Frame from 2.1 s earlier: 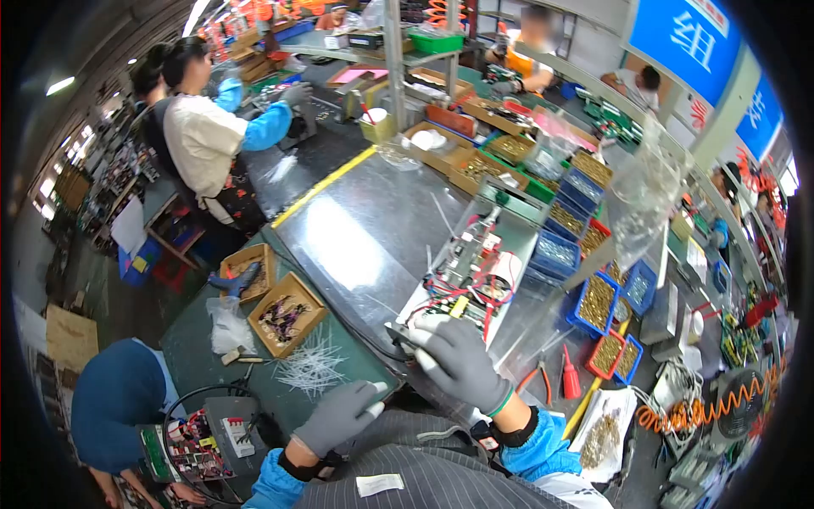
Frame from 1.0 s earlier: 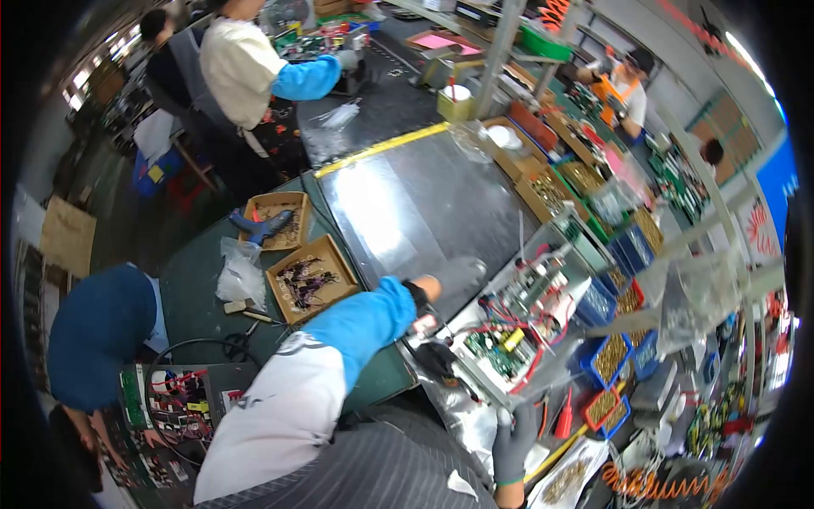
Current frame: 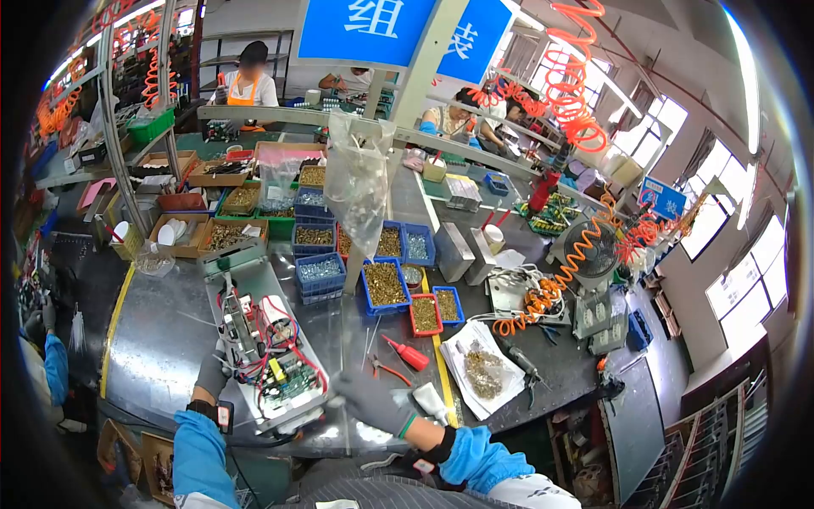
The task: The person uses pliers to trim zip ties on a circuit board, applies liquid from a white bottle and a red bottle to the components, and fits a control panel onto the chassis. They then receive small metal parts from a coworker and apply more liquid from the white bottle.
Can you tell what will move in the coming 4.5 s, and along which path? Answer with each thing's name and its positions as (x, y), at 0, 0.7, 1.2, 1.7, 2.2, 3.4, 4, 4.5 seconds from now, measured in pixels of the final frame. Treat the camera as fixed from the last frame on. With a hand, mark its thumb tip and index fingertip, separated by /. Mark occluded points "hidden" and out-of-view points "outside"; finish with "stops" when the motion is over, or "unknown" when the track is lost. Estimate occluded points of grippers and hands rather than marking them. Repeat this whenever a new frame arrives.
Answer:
open metal chassis with circuit boards: (265, 337) (231, 341) (233, 334) (242, 334) (254, 354) stops
orange-handled cutting pliers: (385, 370) (385, 370) (385, 370) (385, 370) (377, 376) (361, 365) (357, 357) (361, 355)
left hand: (220, 340)/(227, 349) (241, 408)/(249, 406) (234, 390)/(246, 383) (245, 388)/(250, 384) (246, 411)/(250, 406) (330, 358)/(334, 361) (321, 354)/(328, 354) (324, 344)/(331, 344)
right hand: (343, 399)/(333, 387) (324, 324)/(322, 307) (379, 352)/(378, 340) (371, 391)/(385, 362) (380, 389)/(385, 371) (350, 370)/(346, 366) stops

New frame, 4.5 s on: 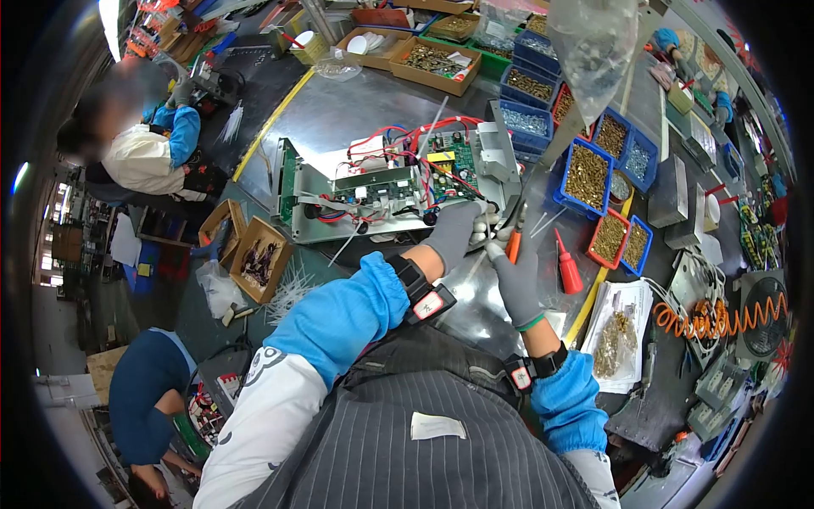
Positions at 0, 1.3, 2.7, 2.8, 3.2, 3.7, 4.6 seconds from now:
orange-handled cutting pliers: (515, 239) (495, 252) (497, 237) (493, 241) (492, 240) (496, 250) (452, 243)
left hand: (483, 203)/(491, 207) (475, 213)/(485, 217) (458, 227)/(465, 231) (456, 226)/(465, 231) (455, 226)/(462, 232) (432, 241)/(443, 241) (416, 204)/(413, 202)
right hand: (489, 246)/(500, 240) (475, 260)/(484, 247) (498, 250)/(496, 241) (494, 253)/(486, 250) (492, 249)/(490, 240) (494, 271)/(489, 260) (464, 258)/(455, 217)

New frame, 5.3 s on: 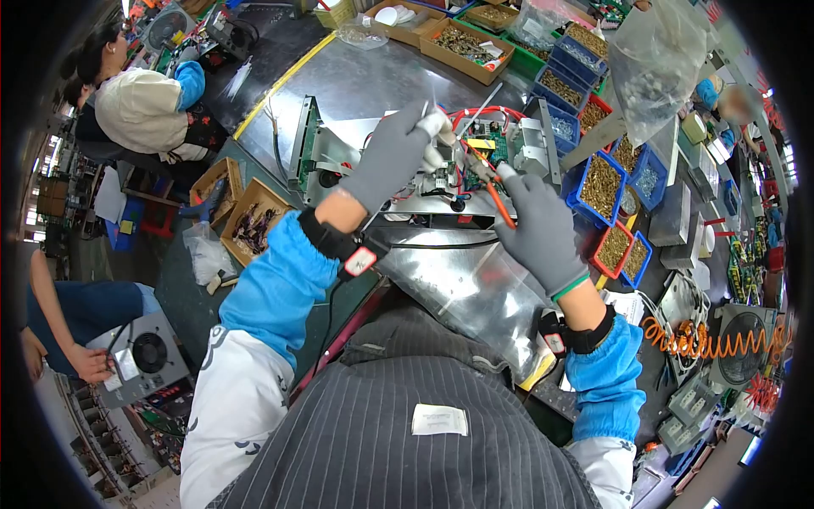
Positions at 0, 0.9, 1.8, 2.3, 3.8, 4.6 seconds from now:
open metal chassis with circuit boards: (430, 168) (430, 168) (430, 168) (430, 168) (398, 172) (424, 166)
orange-handled cutting pliers: (493, 193) (473, 156) (408, 221) (398, 213) (349, 139) (411, 75)
bunch of white zip tie offcuts: (429, 117) (448, 91) (356, 228) (348, 219) (313, 184) (279, 191)
left hand: (442, 121)/(450, 132) (462, 102)/(457, 111) (372, 219)/(369, 199) (362, 207)/(370, 201) (325, 161)/(336, 153) (297, 155)/(322, 156)
right hand: (503, 219)/(505, 181) (485, 183)/(487, 151) (434, 229)/(421, 207) (425, 218)/(412, 202) (368, 132)/(351, 132) (446, 97)/(419, 59)

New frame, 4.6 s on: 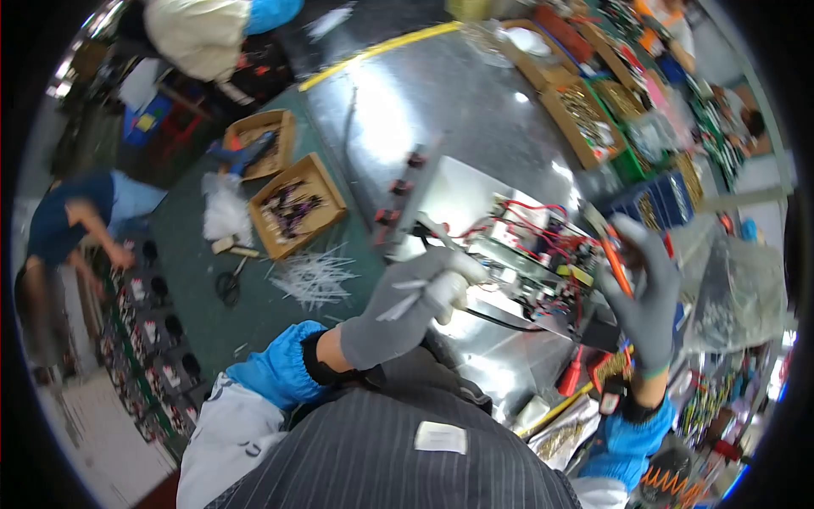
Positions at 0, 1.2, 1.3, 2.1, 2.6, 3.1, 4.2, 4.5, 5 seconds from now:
open metal chassis with circuit boards: (509, 252) (509, 252) (509, 252) (509, 252) (509, 252) (509, 252) (528, 265) (536, 289) (540, 295)
orange-handled cutting pliers: (612, 255) (478, 354) (486, 357) stops
white squeeze bottle: (532, 414) (532, 414) (532, 414) (532, 414) (532, 414) (535, 409) (606, 382) (606, 412) (635, 384)
bunch of white zip tie offcuts: (406, 298) (311, 278) hidden hidden hidden hidden hidden hidden hidden
left hand: (453, 273)/(472, 275) (309, 290)/(311, 257) (318, 279)/(319, 246) (347, 302)/(361, 275) (387, 344)/(398, 311) (449, 355)/(472, 329) (421, 266)/(422, 200) (421, 277)/(436, 211) (485, 238)/(499, 192)
right hand: (611, 275)/(620, 224) (468, 378)/(488, 352) (474, 377)/(500, 354) (555, 428)/(565, 425) (564, 400)/(577, 397) (528, 407)/(547, 400) (602, 391)/(618, 354) (605, 419)/(629, 382) (651, 402)/(683, 347)

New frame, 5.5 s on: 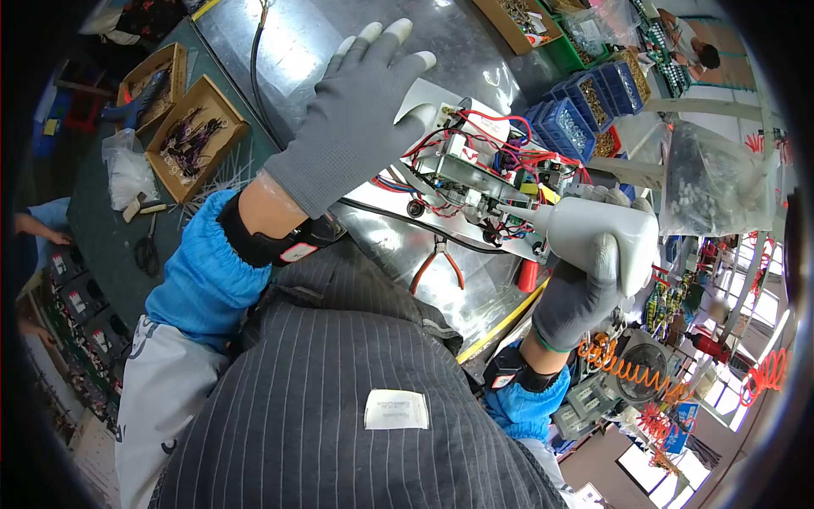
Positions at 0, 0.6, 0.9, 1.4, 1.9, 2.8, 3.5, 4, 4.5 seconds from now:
white squeeze bottle: (595, 238) (590, 237) (588, 236) (590, 236) (591, 241) (557, 312) (501, 308) stops
red squeeze bottle: (528, 275) (528, 275) (528, 275) (528, 275) (528, 275) (528, 275) (530, 276) (560, 291) (600, 343)
left hand: (416, 102)/(428, 55) (416, 101)/(427, 56) (415, 101)/(426, 56) (416, 101)/(427, 56) (415, 102)/(427, 56) (419, 106)/(438, 64) (428, 111)/(444, 72) stops
right hand: (601, 241)/(639, 200) (594, 238)/(630, 197) (587, 237)/(627, 198) (589, 237)/(626, 198) (582, 240)/(629, 204) (558, 308)/(561, 297) (522, 292)/(532, 288) (552, 302)/(558, 295) (614, 357)/(612, 326)

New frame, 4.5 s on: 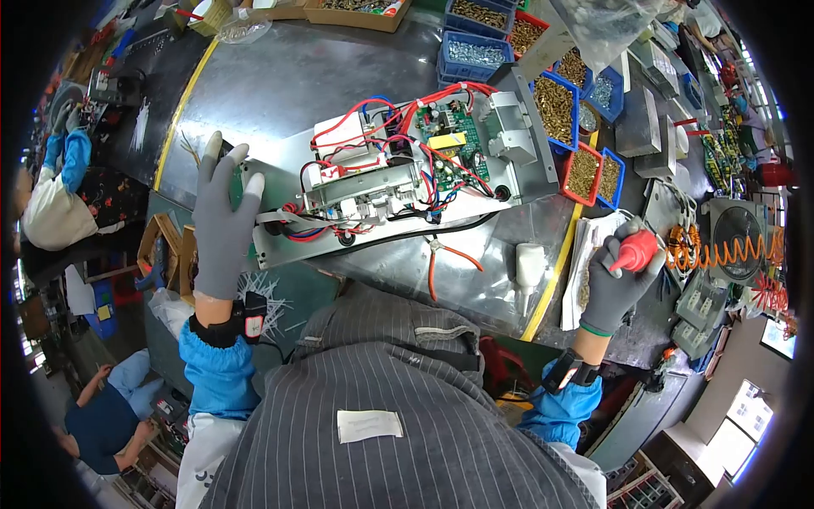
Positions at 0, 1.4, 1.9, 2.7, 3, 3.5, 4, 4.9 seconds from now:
open metal chassis with circuit boards: (388, 172) (403, 158) stops
red squeeze bottle: (635, 252) (525, 206) (520, 206) (516, 206) (514, 203) (512, 201) (514, 201) (520, 198)
left hand: (249, 179)/(243, 148) (421, 194)/(435, 138) (417, 197)/(445, 159) (420, 200)/(442, 157) stops
right hand: (663, 259)/(641, 222) (504, 220)/(541, 184) (512, 212)/(537, 179) (508, 208)/(534, 177) (507, 202)/(535, 172) (504, 199)/(530, 172) (505, 198)/(531, 172) (506, 209)/(536, 177)

